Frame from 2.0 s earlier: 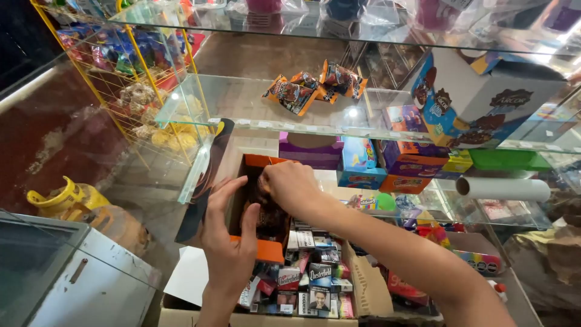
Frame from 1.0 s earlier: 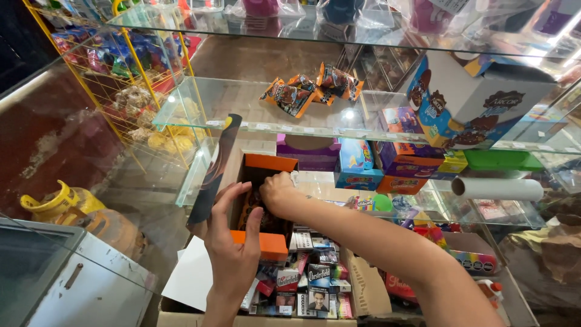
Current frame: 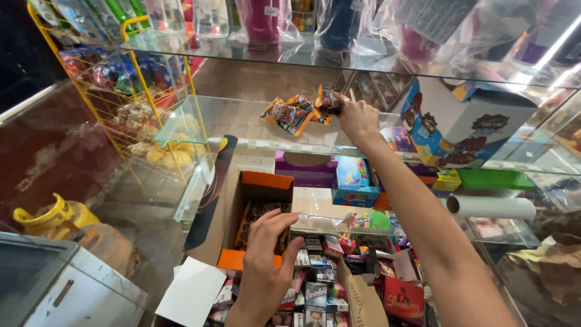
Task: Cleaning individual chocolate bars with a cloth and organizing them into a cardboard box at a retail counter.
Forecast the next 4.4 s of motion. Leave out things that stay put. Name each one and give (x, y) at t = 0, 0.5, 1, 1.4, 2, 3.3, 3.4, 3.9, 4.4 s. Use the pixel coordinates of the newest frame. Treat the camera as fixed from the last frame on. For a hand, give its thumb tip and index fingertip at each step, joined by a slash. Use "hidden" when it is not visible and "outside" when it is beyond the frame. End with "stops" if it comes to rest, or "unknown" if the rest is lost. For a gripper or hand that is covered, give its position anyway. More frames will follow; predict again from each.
orange and brown chocolate packet: (330, 101) (368, 129) (362, 186) (347, 186) (341, 193) (342, 187) (345, 185) (333, 190) (344, 207)
white cleaning cloth: hidden hidden hidden (393, 173) (351, 199) (330, 217) (331, 210) (328, 222) (358, 207)
left hand: (299, 239)/(297, 216) (320, 216)/(307, 189) (349, 195)/(340, 179) (344, 200)/(333, 182) (341, 216)/(332, 182) (321, 192)/(339, 184) (326, 198)/(329, 187) (317, 196)/(314, 187) (331, 201)/(332, 204)
right hand: (348, 116)/(350, 119) (384, 119)/(382, 119) (361, 178)/(355, 175) (388, 175)/(403, 140) (364, 206)/(337, 201) (333, 240)/(332, 215) (339, 227)/(337, 199) (337, 241)/(327, 217) (373, 226)/(366, 205)

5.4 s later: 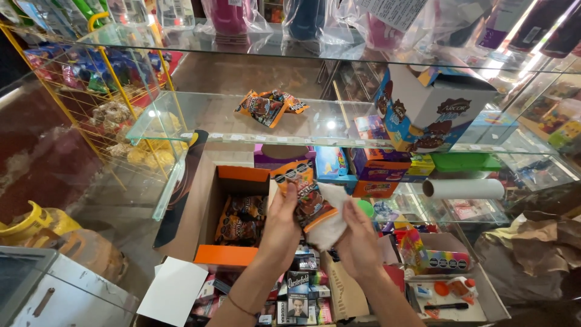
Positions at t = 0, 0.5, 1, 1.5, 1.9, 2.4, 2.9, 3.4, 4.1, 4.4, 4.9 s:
orange and brown chocolate packet: (305, 193) (302, 176) (293, 187) (298, 209) (293, 180) (293, 195) (275, 180) (256, 198) (249, 197) hidden hidden
white cleaning cloth: (329, 221) (324, 203) (340, 227) (296, 182) (294, 232) (303, 173) (307, 221) (345, 128) stops
left hand: (291, 184)/(304, 178) (302, 186)/(298, 169) (275, 178)/(291, 166) (287, 184)/(303, 173) (270, 174)/(308, 176) (288, 171)/(308, 160) (257, 165)/(282, 159) (242, 215)/(250, 187) (237, 226)/(253, 200) (260, 181)/(265, 167) (272, 101)/(239, 91)
right hand: (345, 206)/(337, 193) (324, 210)/(331, 195) (344, 228)/(344, 218) (308, 201)/(299, 175) (305, 231)/(289, 222) (304, 192)/(300, 162) (314, 227)/(303, 207) (356, 125)/(349, 113) (357, 130)/(352, 115) stops

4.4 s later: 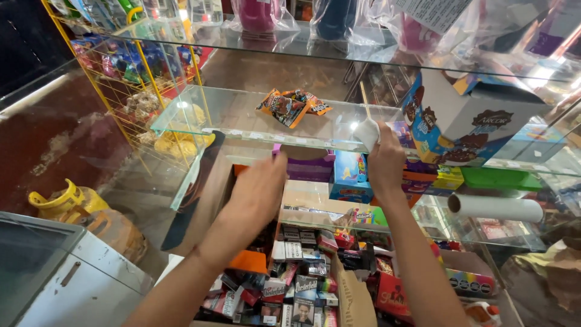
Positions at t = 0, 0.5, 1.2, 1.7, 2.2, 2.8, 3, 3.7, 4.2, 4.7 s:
orange and brown chocolate packet: (284, 108) (292, 110) (329, 155) (330, 184) (321, 198) (319, 187) (316, 189) (319, 185) (313, 166) (320, 182)
white cleaning cloth: (367, 134) (368, 131) (361, 147) (354, 179) (328, 180) (331, 174) (326, 178) (335, 183) (319, 183) (333, 212)
left hand: (275, 183)/(281, 169) (294, 102)/(261, 89) (340, 170)/(325, 137) (334, 162)/(335, 164) (320, 162)/(332, 163) (312, 157)/(329, 152) (313, 154)/(329, 151) (312, 156)/(323, 163) (317, 158)/(334, 156) (302, 155)/(324, 155)
right hand: (381, 138)/(376, 122) (381, 139)/(376, 122) (366, 148)/(359, 139) (346, 188)/(350, 186) (339, 194)/(325, 187) (334, 182)/(329, 178) (325, 188)/(320, 184) (338, 171)/(344, 176) (317, 187)/(318, 162) (340, 215)/(321, 207)

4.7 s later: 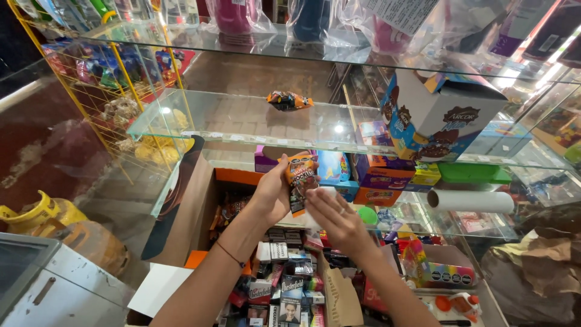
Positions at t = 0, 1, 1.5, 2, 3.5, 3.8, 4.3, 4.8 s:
orange and brown chocolate packet: (301, 181) (300, 176) (320, 167) (308, 165) (304, 200) (311, 188) (273, 170) (246, 222)
white cleaning cloth: (316, 211) (329, 197) (345, 185) (307, 208) (307, 183) (328, 183) (348, 139) (341, 131)
left hand: (283, 155)/(306, 154) (281, 149)/(299, 155) (303, 155)/(300, 151) (292, 155)/(308, 150) (290, 156)/(324, 161) (296, 152)/(324, 154) (263, 157)/(258, 139) (240, 239)/(250, 212)
right hand: (323, 213)/(304, 206) (342, 194)/(323, 197) (325, 180)/(331, 169) (306, 203)/(292, 200) (313, 181)/(294, 171) (341, 184)/(315, 174) (359, 141)/(346, 130) (352, 133)/(342, 124)

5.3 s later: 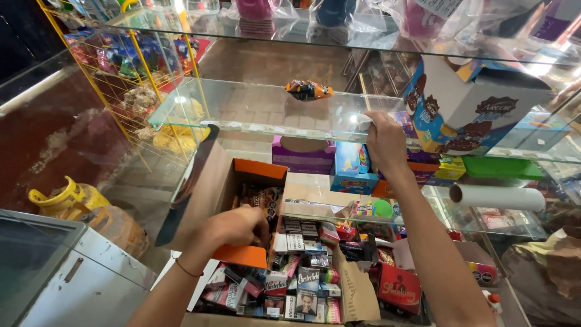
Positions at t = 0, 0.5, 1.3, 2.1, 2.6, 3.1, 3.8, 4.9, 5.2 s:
orange and brown chocolate packet: (309, 90) (309, 90) (319, 97) (324, 151) (327, 162) (324, 150) (322, 166) (331, 176) (328, 172)
white cleaning cloth: (363, 122) (363, 121) (362, 123) (335, 152) (346, 164) (328, 166) (327, 170) (361, 164) (351, 171)
left hand: (258, 242)/(264, 246) (310, 136)/(309, 130) (320, 108)/(314, 93) (331, 157)/(339, 138) (330, 156)/(343, 146) (317, 150)/(339, 148) (320, 147)/(336, 140) (325, 153)/(334, 151) (319, 151)/(331, 149)
right hand: (372, 122)/(363, 115) (371, 124)/(362, 115) (374, 124)/(360, 116) (333, 161)/(339, 134) (344, 177)/(337, 155) (319, 181)/(315, 158) (325, 182)/(317, 167) (366, 188)/(358, 163) (345, 199)/(345, 172)

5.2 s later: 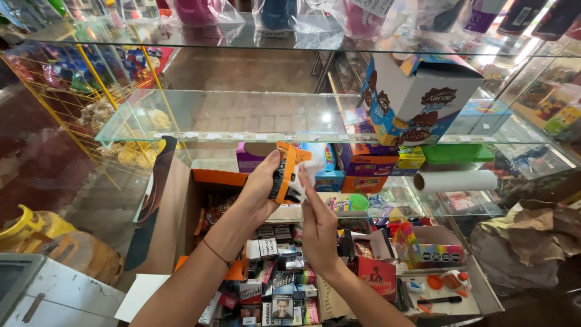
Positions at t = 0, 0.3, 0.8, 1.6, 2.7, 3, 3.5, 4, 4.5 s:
orange and brown chocolate packet: (288, 174) (297, 171) (311, 166) (296, 166) (297, 195) (296, 197) (285, 163) (235, 177) (229, 229)
white cleaning cloth: (307, 171) (311, 190) (327, 192) (295, 205) (302, 167) (303, 166) (294, 205) (332, 105) (329, 103)
left hand: (278, 153)/(290, 150) (288, 151)/(294, 136) (314, 168)/(307, 150) (308, 163)/(307, 168) (283, 147)/(322, 161) (285, 145)/(313, 153) (265, 140)/(298, 155) (250, 201)/(231, 173) (212, 238)/(221, 232)
right hand: (304, 200)/(301, 173) (316, 189)/(309, 169) (307, 185)/(308, 180) (294, 224)/(286, 216) (299, 183)/(294, 155) (299, 184)/(294, 154) (306, 224)/(288, 200) (338, 121)/(325, 112) (332, 102)/(327, 102)

